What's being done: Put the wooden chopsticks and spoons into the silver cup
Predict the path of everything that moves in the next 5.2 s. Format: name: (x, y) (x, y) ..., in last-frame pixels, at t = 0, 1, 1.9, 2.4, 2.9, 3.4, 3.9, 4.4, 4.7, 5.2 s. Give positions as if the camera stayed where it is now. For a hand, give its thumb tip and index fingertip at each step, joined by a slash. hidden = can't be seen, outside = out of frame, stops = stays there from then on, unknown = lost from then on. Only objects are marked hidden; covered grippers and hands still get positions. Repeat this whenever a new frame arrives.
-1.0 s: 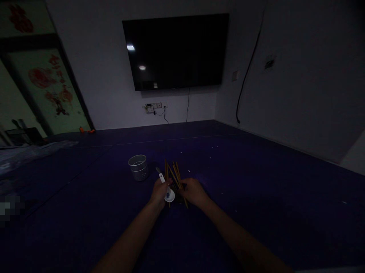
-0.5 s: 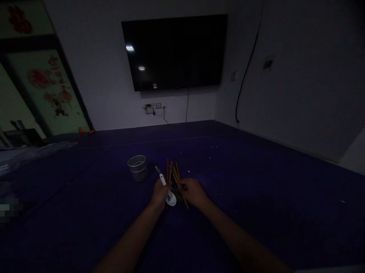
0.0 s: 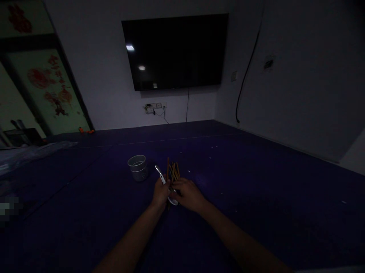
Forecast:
white ceramic spoon: (168, 193) (171, 190) (174, 192) (188, 185) (184, 188) (181, 189) (185, 191) (183, 189) stops
bundle of wooden chopsticks: (174, 176) (175, 176) (175, 174) (177, 185) (175, 184) (173, 184) stops
left hand: (173, 179)/(170, 176) (171, 176)/(169, 176) (173, 173)/(178, 174) (174, 186)/(167, 178) (167, 188)/(170, 178) (170, 186)/(172, 184) (178, 189)/(172, 193) (178, 190)/(172, 192) stops

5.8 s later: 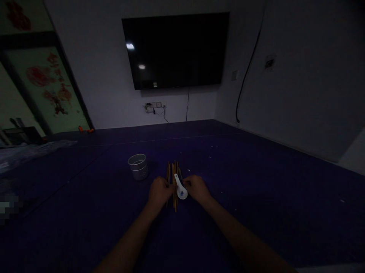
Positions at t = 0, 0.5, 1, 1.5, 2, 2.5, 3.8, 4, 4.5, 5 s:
white ceramic spoon: (181, 189) (180, 189) (182, 188) (175, 186) (157, 185) (154, 186) (158, 187) stops
left hand: (171, 185)/(168, 191) (163, 187)/(160, 187) (162, 187)/(159, 187) (176, 175)/(176, 183) (157, 177)/(158, 183) (156, 180)/(156, 186) (159, 181)/(154, 185) (159, 180)/(153, 185) (160, 179)/(154, 185) (160, 176)/(157, 187)
right hand: (185, 183)/(182, 188) (180, 183)/(184, 190) (182, 188)/(183, 190) (173, 182)/(172, 184) (180, 179)/(174, 179) (181, 186)/(174, 187) (174, 193)/(166, 189) (170, 209)/(166, 188) (171, 218)/(166, 189) (170, 216)/(166, 194)

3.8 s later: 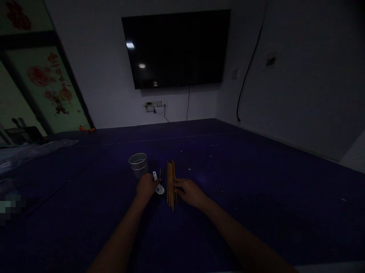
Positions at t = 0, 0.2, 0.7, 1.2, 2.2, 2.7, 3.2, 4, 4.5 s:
left hand: (159, 180)/(155, 184) (159, 179)/(154, 184) (160, 178)/(155, 184) (161, 175)/(158, 185) (163, 180)/(170, 175) (166, 181)/(173, 181) stops
right hand: (175, 192)/(167, 188) (171, 207)/(167, 186) (171, 216)/(167, 188) (171, 214)/(167, 193) (167, 212)/(166, 190) (168, 209)/(166, 188) (171, 212)/(165, 186) (171, 212)/(166, 184) (173, 208)/(167, 186)

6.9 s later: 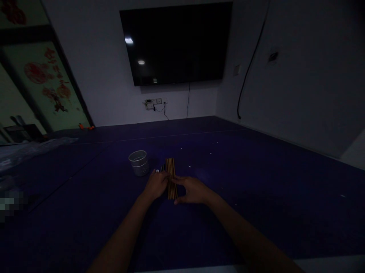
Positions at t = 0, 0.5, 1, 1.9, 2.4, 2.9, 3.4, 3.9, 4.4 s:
silver cup: (139, 163) (139, 163) (139, 163) (185, 162) (196, 162) (194, 164) stops
left hand: (166, 178)/(173, 177) (164, 175)/(170, 173) (148, 164)/(117, 159) (181, 175)/(171, 157) (161, 176)/(160, 172) (160, 178)/(158, 172) (159, 179)/(158, 172) (161, 174)/(160, 170) (169, 181)/(173, 184)
right hand: (174, 207)/(168, 180) (173, 204)/(166, 179) (177, 176)/(178, 168) (181, 174)/(189, 154) (188, 172)/(200, 158) (187, 174)/(199, 158) (191, 161)/(211, 145) (179, 175)/(175, 176) (175, 188)/(175, 191)

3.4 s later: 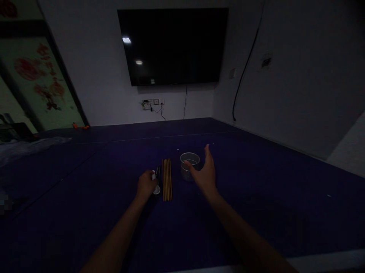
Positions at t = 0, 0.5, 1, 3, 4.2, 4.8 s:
pair of wooden chopsticks: hidden hidden hidden hidden (207, 134) (200, 139)
left hand: (155, 180)/(154, 173) (156, 175)/(155, 171) (164, 183)/(168, 186) (165, 183)/(169, 185) (161, 163)/(162, 165) (160, 166)/(161, 172)
right hand: (187, 162)/(206, 146) (174, 176)/(171, 177) (170, 189)/(170, 192) unknown

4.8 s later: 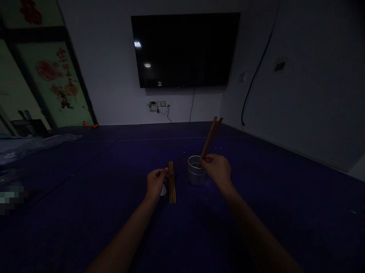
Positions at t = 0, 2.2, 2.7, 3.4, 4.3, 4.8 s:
pair of wooden chopsticks: (209, 143) hidden (214, 157) stops
left hand: (168, 168)/(169, 174) (170, 182)/(171, 181) (170, 183)/(172, 182) (170, 184)/(172, 182) (174, 188)/(181, 184) (174, 187)/(179, 186)

